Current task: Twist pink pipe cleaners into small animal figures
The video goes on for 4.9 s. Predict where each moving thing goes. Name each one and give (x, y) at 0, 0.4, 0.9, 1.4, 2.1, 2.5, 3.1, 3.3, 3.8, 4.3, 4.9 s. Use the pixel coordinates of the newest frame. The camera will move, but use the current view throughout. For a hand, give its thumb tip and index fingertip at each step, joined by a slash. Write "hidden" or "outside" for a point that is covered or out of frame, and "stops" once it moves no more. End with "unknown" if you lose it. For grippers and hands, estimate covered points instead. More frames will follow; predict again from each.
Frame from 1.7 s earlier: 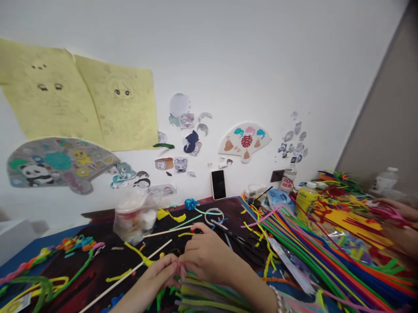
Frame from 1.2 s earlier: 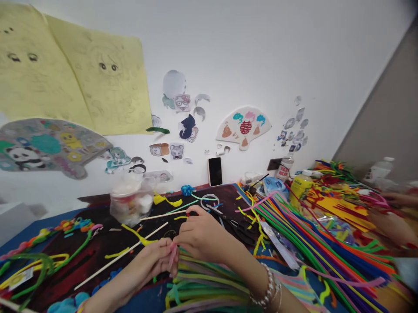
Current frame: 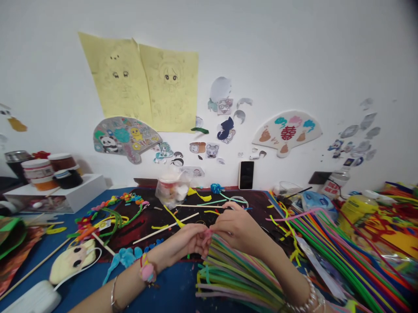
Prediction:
small twisted pink pipe cleaner figure: (207, 237) (208, 243) (208, 246) (208, 243) (208, 243) (206, 242) (206, 240) (206, 241) (204, 239) (207, 246) (213, 257)
left hand: (207, 227)/(208, 241) (212, 237)/(209, 246) (207, 248)/(208, 255) (208, 247)/(207, 255) (206, 244)/(211, 251) (207, 241)/(209, 244) (205, 238)/(213, 246) (205, 237)/(212, 248) (207, 242)/(206, 239) (207, 249)/(207, 247) (219, 250)/(215, 253)
right hand: (216, 228)/(210, 233) (217, 230)/(212, 235) (214, 234)/(210, 240) (214, 234)/(210, 239) (213, 232)/(208, 237) (212, 232)/(208, 236) (213, 234)/(206, 236) (213, 233)/(206, 235) (214, 232)/(208, 236) (214, 240)/(213, 244) (221, 247)/(221, 248)

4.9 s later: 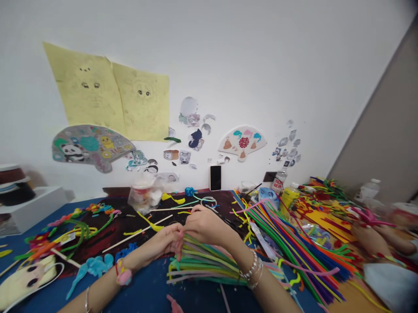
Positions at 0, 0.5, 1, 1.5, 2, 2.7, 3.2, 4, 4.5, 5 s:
small twisted pink pipe cleaner figure: (180, 242) (182, 239) (183, 238) (184, 236) (186, 238) (189, 237) (185, 231) (182, 231) (180, 229) hidden
left hand: (184, 235)/(182, 239) (186, 231)/(182, 243) (188, 234)/(178, 245) (187, 233)/(178, 247) (189, 235)/(191, 250) (192, 233)/(194, 239) (188, 229)/(186, 233) (183, 224)/(183, 235) (182, 222)/(176, 232) (179, 225)/(174, 233)
right hand: (186, 232)/(187, 235) (187, 230)/(188, 234) (190, 229)/(187, 231) (192, 227)/(188, 230) (194, 227)/(189, 231) (193, 225)/(193, 226) (194, 219)/(194, 219) (185, 226)/(182, 225) (184, 225)/(183, 225) (182, 232)/(183, 229)

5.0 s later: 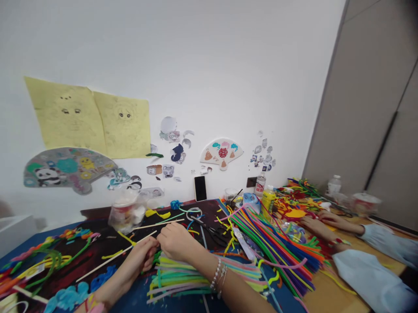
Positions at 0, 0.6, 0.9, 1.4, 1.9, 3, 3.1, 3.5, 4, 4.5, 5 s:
small twisted pink pipe cleaner figure: hidden hidden hidden hidden (153, 247) (153, 229) (154, 233) (156, 233) (158, 235) (156, 248) (156, 242)
left hand: (159, 238)/(154, 248) (158, 240)/(151, 250) (159, 247)/(152, 254) (155, 259)/(156, 260) (154, 238)/(153, 252) (152, 235)/(158, 236) (154, 238)/(159, 239) (156, 240)/(155, 244) (155, 244)/(157, 242) (154, 244)/(155, 244) (154, 240)/(155, 250)
right hand: (161, 245)/(163, 242) (160, 244)/(160, 243) (162, 249)/(161, 249) (163, 248)/(163, 249) (160, 242)/(160, 241) (164, 225)/(163, 219) (159, 232)/(156, 229) (158, 236)/(157, 238) (161, 239)/(160, 243) (161, 240)/(159, 245) (162, 235)/(159, 240)

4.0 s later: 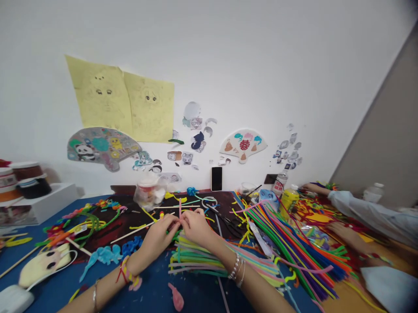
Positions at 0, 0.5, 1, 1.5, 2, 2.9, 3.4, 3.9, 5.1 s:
small twisted pink pipe cleaner figure: (180, 217) (178, 228) (179, 223) (167, 228) (152, 236) (168, 291) (174, 294) (178, 297) (170, 277)
long pale pink pipe cleaner: hidden hidden hidden hidden hidden (214, 229) (160, 251) (159, 246) (163, 238)
left hand: (178, 225)/(180, 223) (177, 224)/(178, 224) (179, 221)/(178, 230) (168, 225)/(163, 239) (156, 231)/(152, 245) outside unknown
right hand: (183, 220)/(182, 224) (183, 222)/(181, 226) (185, 217)/(182, 221) (195, 241)/(192, 226) (302, 232)/(301, 219) (189, 230)/(184, 226) (158, 246)/(153, 249) (160, 236)/(155, 232) (177, 273)/(177, 275)

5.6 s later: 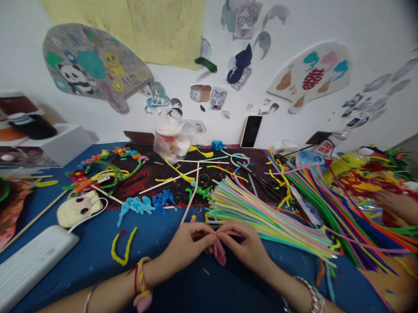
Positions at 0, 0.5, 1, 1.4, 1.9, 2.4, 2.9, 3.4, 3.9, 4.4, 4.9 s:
small twisted pink pipe cleaner figure: (216, 239) (216, 238) (215, 238) (216, 244) (216, 245) (215, 244) (219, 244) (217, 248) (217, 247) (216, 243) (217, 242)
left hand: (218, 237)/(219, 243) (216, 232)/(218, 239) (220, 242)/(214, 238) (221, 243)/(214, 242) (217, 246)/(214, 243) (213, 246)/(214, 240) (223, 245)/(218, 243) (220, 252)/(215, 246) (218, 249)/(215, 244) (222, 254)/(215, 242) (222, 247)/(215, 238)
right hand: (219, 235)/(218, 237) (217, 241)/(217, 242) (218, 234)/(219, 243) (217, 239)/(219, 245) (214, 255)/(222, 247) (217, 245)/(220, 245) (219, 245)/(221, 247) (215, 248)/(220, 251) (216, 246)/(221, 242) (219, 243)/(224, 241) (219, 241)/(227, 243)

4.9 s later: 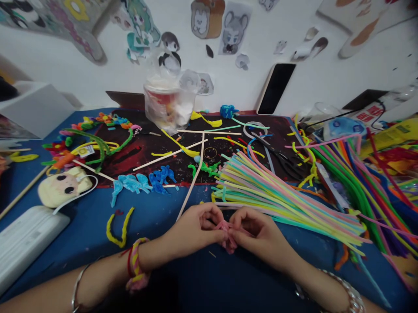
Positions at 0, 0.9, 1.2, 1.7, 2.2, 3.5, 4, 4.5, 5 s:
small twisted pink pipe cleaner figure: (226, 231) (225, 237) (221, 219) (222, 221) (223, 220) (226, 224) (226, 226) (226, 220) (225, 219)
left hand: (233, 237)/(223, 225) (222, 244)/(224, 237) (224, 227)/(222, 217) (226, 223)/(222, 220) (229, 232)/(221, 218) (233, 221)/(229, 229) (232, 235)/(229, 235) (230, 222)/(230, 232) (229, 217)/(229, 235)
right hand: (229, 232)/(238, 232) (220, 240)/(231, 236) (230, 222)/(241, 225) (228, 226)/(238, 227) (228, 226)/(241, 227) (227, 226)/(232, 226) (228, 230)/(231, 229) (234, 228)/(228, 220) (237, 230)/(226, 220)

